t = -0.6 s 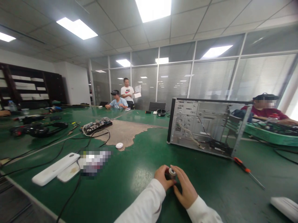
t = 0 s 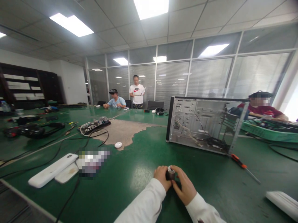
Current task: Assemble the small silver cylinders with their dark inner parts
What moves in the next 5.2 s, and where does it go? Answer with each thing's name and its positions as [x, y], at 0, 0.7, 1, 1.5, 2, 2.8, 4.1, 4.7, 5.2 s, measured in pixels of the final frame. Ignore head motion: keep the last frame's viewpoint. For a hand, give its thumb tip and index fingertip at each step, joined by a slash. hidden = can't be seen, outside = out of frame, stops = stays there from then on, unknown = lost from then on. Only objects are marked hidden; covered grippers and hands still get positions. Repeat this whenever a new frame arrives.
small silver cylinder: [170, 173] [168, 172] [168, 171] [166, 166] [169, 166] [177, 176] [182, 175] [180, 174] [179, 175]
left hand: [171, 182]/[170, 172] [173, 175]/[172, 170] [169, 173]/[170, 168] [165, 168]/[165, 162] [168, 170]/[168, 162] [178, 179]/[181, 172] [180, 181]/[178, 172] [180, 177]/[175, 171] [184, 188]/[177, 171]
right hand: [175, 181]/[171, 169] [177, 183]/[167, 172] [178, 184]/[167, 173] [178, 184]/[167, 169] [178, 181]/[174, 165] [182, 168]/[178, 170] [184, 171]/[181, 166] [184, 172]/[183, 165] [182, 175]/[181, 168]

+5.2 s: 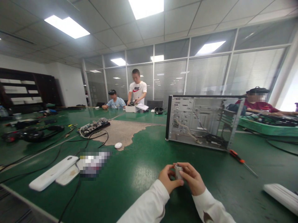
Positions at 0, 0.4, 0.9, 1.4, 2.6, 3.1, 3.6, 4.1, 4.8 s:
small silver cylinder: [178, 172] [176, 170] [173, 171] [179, 173] [172, 172] [172, 171] [176, 175] stops
left hand: [184, 184]/[177, 168] [178, 179]/[176, 170] [178, 178]/[178, 168] [181, 178]/[178, 169] [169, 165]/[177, 170] [168, 161]/[176, 169] [177, 169]/[177, 170] [180, 179]/[178, 170] [181, 181]/[180, 173]
right hand: [181, 172]/[180, 165] [177, 176]/[176, 168] [177, 179]/[171, 170] [181, 171]/[180, 165] [179, 172]/[177, 165] [179, 172]/[176, 165] [180, 171]/[177, 166] [181, 171]/[179, 169] [178, 172]/[176, 171]

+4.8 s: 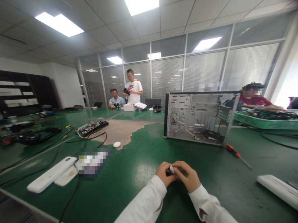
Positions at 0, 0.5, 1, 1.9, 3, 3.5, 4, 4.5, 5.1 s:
small silver cylinder: [171, 170] [172, 169] [164, 163] [165, 164] [178, 173] outside outside [294, 212] outside
small dark inner part: hidden [179, 161] [181, 163] [186, 168] [186, 168] [186, 168] [186, 168] [186, 168] hidden
left hand: [178, 177]/[177, 169] [177, 178]/[175, 167] [168, 169]/[166, 161] [169, 170]/[167, 161] [170, 178]/[173, 165] [168, 169]/[170, 161] [169, 167]/[170, 160] stops
right hand: [175, 169]/[173, 167] [182, 164]/[180, 162] [186, 169]/[185, 169] [189, 162]/[188, 162] [177, 179]/[175, 166] outside/[249, 213] outside [287, 219]/[273, 197] [188, 174]/[185, 174]

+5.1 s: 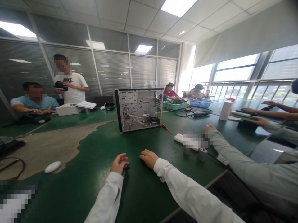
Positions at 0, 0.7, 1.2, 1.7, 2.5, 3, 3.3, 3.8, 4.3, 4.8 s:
small silver cylinder: [203, 154] hidden hidden [200, 151] [135, 156] [129, 156] [129, 158] [125, 161] [121, 162] [125, 163]
left hand: [126, 162]/[125, 155] [126, 162]/[125, 155] [126, 162]/[126, 155] [126, 162]/[126, 155] [126, 163]/[125, 156] [125, 165]/[125, 157] [131, 168]/[130, 159] [129, 163]/[126, 161] [125, 161]/[122, 159] [131, 164]/[130, 154]
right hand: [142, 158]/[140, 160] [188, 144]/[188, 144] [188, 144]/[188, 144] [198, 151]/[197, 145] [134, 161]/[134, 147] [132, 161]/[130, 153] [131, 160]/[132, 153] [133, 157]/[135, 155] [132, 159]/[131, 161] [133, 157]/[132, 159]

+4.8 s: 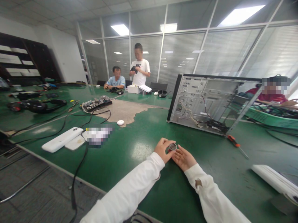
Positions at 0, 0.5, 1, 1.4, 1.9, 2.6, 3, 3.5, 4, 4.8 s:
small silver cylinder: [172, 147] [178, 155] [178, 149] [176, 146] [169, 148] [171, 150] stops
small dark inner part: hidden hidden hidden hidden hidden [179, 146] [181, 144] [184, 142] [182, 151] [183, 151]
left hand: [174, 152]/[176, 142] [175, 157]/[185, 153] [179, 156]/[175, 148] [177, 156]/[174, 144] [173, 153]/[171, 146] [175, 158]/[174, 147] [175, 158]/[173, 147] [174, 156]/[172, 147] [175, 156]/[172, 146] [172, 159]/[171, 147]
right hand: [177, 147]/[175, 147] [178, 146]/[177, 146] [179, 146]/[183, 142] [174, 150]/[178, 144] [173, 152]/[173, 147] [180, 146]/[182, 144] [187, 144]/[186, 143] [187, 143]/[186, 142] [184, 153]/[181, 148] [188, 154]/[181, 144]

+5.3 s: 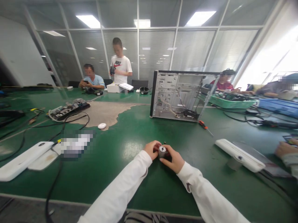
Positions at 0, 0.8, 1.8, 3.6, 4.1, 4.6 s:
small silver cylinder: [235, 163] [235, 163] hidden hidden [198, 158] [156, 141]
small silver cylinder: [162, 152] [257, 176] hidden hidden hidden [252, 179]
left hand: [157, 153]/[162, 146] [159, 151]/[161, 146] [105, 151]/[106, 145] [105, 157]/[107, 152] [149, 161]/[150, 151] [158, 148]/[154, 140]
right hand: [163, 159]/[160, 147] [244, 173]/[259, 166] [220, 168]/[216, 163] [232, 165]/[229, 157] [201, 155]/[196, 151] [157, 145]/[160, 132]

